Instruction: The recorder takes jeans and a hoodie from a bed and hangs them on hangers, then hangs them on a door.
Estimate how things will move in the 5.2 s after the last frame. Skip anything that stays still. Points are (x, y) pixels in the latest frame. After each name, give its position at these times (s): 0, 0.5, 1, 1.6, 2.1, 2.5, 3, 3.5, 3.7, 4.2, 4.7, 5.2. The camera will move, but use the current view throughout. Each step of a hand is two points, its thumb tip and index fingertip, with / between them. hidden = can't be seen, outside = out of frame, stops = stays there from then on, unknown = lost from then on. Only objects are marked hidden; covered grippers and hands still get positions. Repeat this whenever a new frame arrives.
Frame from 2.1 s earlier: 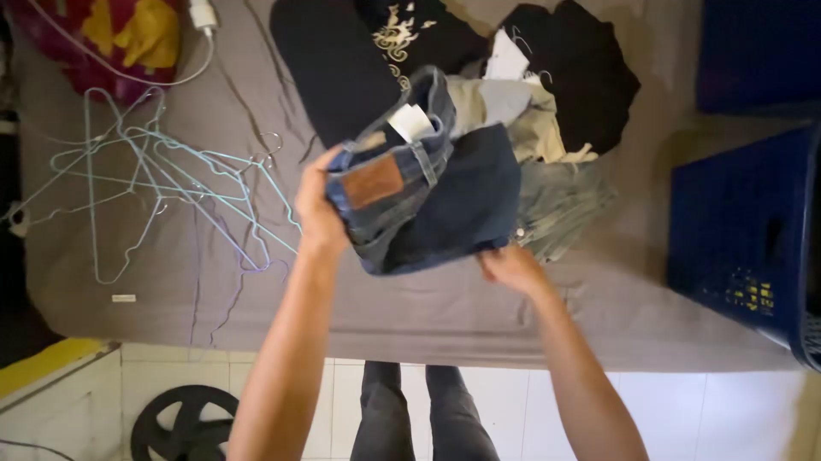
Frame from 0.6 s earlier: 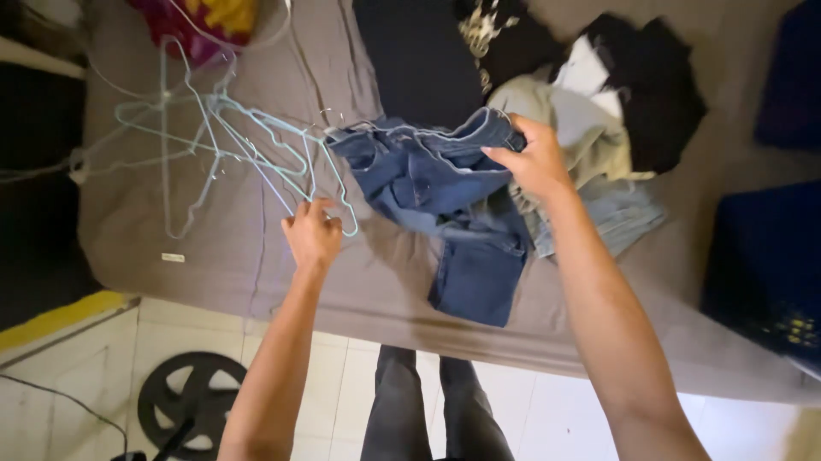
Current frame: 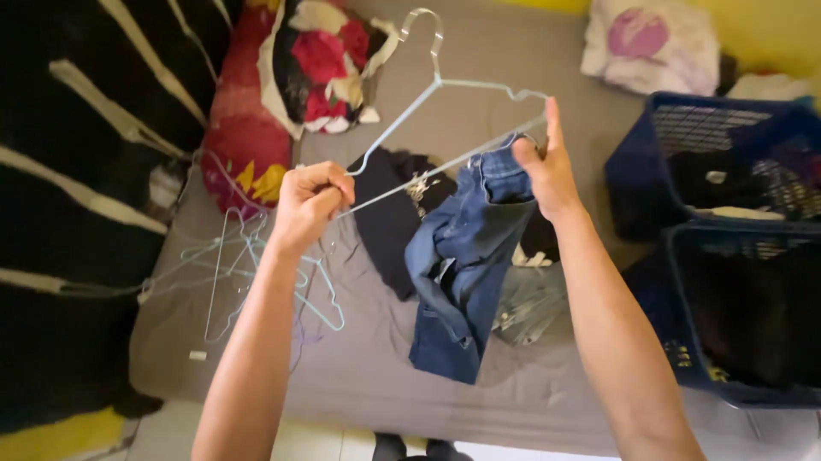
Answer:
dark blue jeans: (464, 256) (510, 261) (534, 256) (530, 250) (508, 252) (518, 250) (531, 253) (514, 258) (507, 261) (504, 266) (463, 281) (453, 286)
light blue wire hanger: (439, 122) (555, 134) (677, 69) (682, 88) (629, 62) (616, 58) (641, 63) (625, 78) (584, 83) (609, 124) (483, 176) (463, 180)
left hand: (335, 194)/(347, 195) (369, 129)/(394, 114) (497, 176)/(478, 144) (481, 190)/(502, 188) (468, 202)/(464, 193) (493, 242)/(493, 223) (497, 210)/(497, 186) (510, 191)/(505, 196) (524, 207)/(505, 199) (503, 190)/(494, 177) (463, 198)/(455, 193) (431, 207)/(433, 191)
right hand: (518, 145)/(548, 100) (587, 114)/(603, 142) (682, 100)/(654, 133) (687, 126)/(669, 146) (615, 112)/(600, 126) (599, 103)/(584, 124) (632, 118)/(617, 151) (605, 118)/(610, 141) (592, 121)/(597, 137) (594, 119)/(609, 102) (476, 190)/(469, 172) (467, 189)/(469, 173)

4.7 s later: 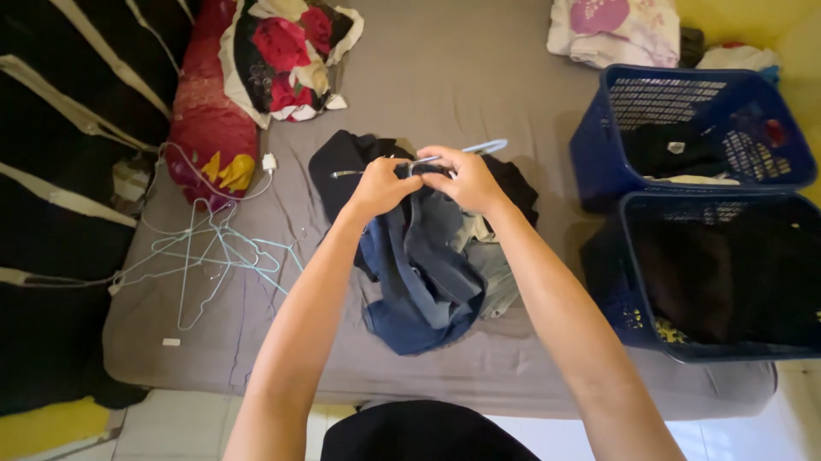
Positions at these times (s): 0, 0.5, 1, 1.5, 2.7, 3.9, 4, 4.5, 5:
dark blue jeans: (421, 262) (411, 268) (415, 269) (409, 275) (409, 276) (409, 274) (411, 273) (394, 280) (407, 292)
light blue wire hanger: (430, 159) (414, 163) (414, 164) hidden hidden hidden hidden (316, 216) (316, 216)
left hand: (418, 182)/(412, 178) (386, 191)/(387, 176) (404, 176)/(398, 169) (392, 188)/(391, 183) (386, 187)/(384, 184) (398, 213)/(357, 141) (393, 215)/(362, 152) (380, 280)/(373, 261) (345, 268)/(335, 263)
right hand: (428, 173)/(421, 156) (422, 173)/(424, 158) (421, 174)/(427, 148) (403, 195)/(404, 187) (400, 188)/(395, 176) (394, 183)/(396, 181) (394, 189)/(397, 190) (383, 261)/(383, 261) (360, 232)/(349, 229)

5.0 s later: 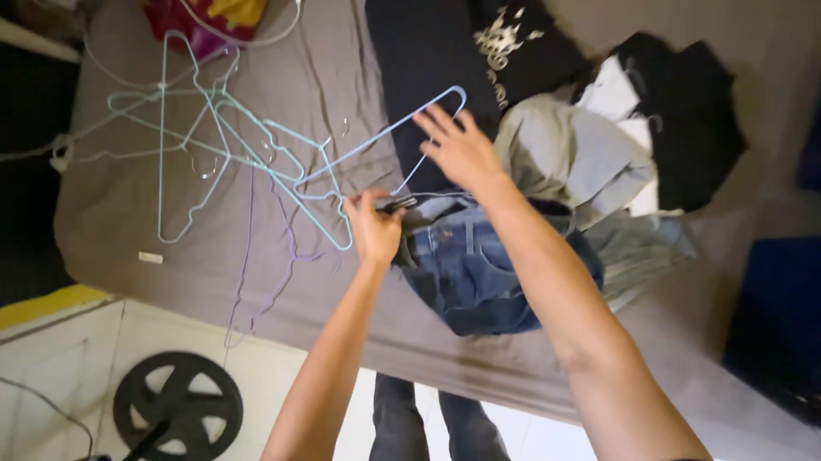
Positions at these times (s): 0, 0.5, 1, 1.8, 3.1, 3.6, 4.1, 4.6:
dark blue jeans: (488, 266) (483, 255) (522, 291) (569, 346) (573, 360) (565, 375) (564, 338) (539, 242)
light blue wire hanger: (378, 156) (475, 108) outside hidden hidden hidden hidden hidden
left hand: (402, 208)/(387, 196) (389, 206)/(377, 210) (464, 149)/(441, 166) (585, 103)/(529, 98) outside (600, 49)/(607, 5) outside/(484, 6) (483, 23)/(487, 33)
right hand: (435, 156)/(417, 146) (507, 115)/(532, 98) outside outside outside outside outside (765, 42)/(735, 53)

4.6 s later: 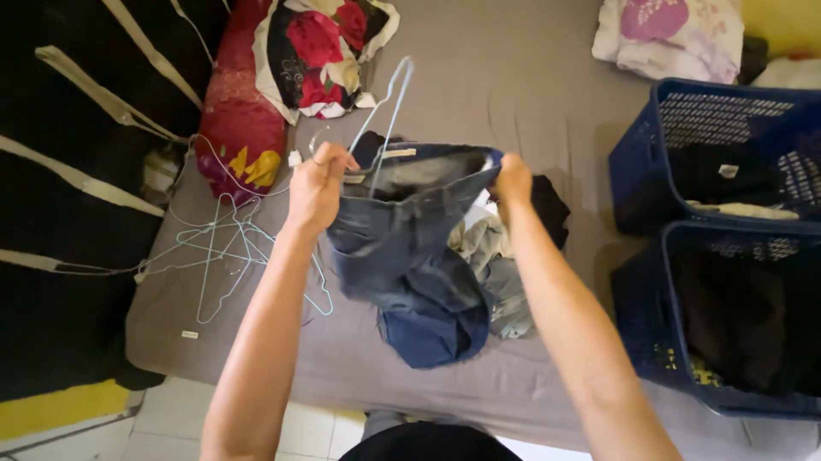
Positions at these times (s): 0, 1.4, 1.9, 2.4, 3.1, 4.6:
dark blue jeans: (413, 250) (440, 275) (463, 241) (445, 202) (451, 187) (476, 77)
light blue wire hanger: (375, 143) (412, 203) (451, 156) (491, 105) (498, 48) hidden
left hand: (341, 157)/(345, 160) (424, 188)/(419, 192) (381, 189)/(374, 147) (287, 109)/(284, 105) (319, 95)/(310, 80) outside
right hand: (501, 157)/(492, 163) (481, 218)/(469, 152) (540, 161)/(555, 114) (566, 162)/(586, 108) (585, 118)/(624, 63) outside

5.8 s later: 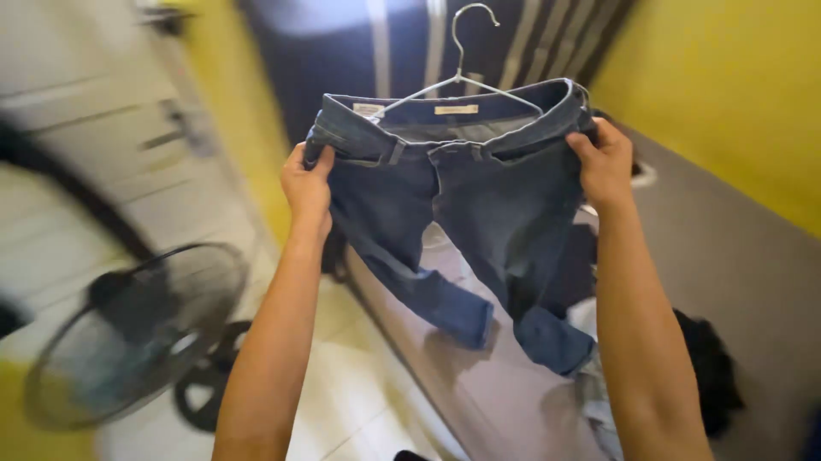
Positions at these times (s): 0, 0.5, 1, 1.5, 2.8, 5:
dark blue jeans: (449, 205) (198, 256) outside outside outside hidden
light blue wire hanger: (458, 96) (128, 114) outside outside hidden hidden
left hand: (331, 147)/(328, 144) outside outside unknown
right hand: (568, 135)/(568, 127) (319, 130)/(316, 121) (50, 146)/(34, 123) outside unknown

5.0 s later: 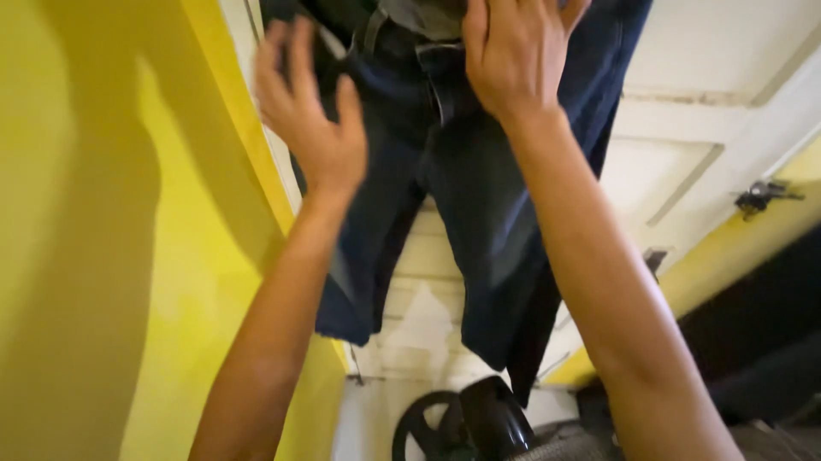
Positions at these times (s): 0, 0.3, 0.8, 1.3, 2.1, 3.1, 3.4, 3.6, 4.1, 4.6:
left hand: (350, 77)/(305, 27) (375, 175)/(366, 137) (437, 276)/(428, 247) (636, 452)/(639, 416) outside outside outside outside outside outside

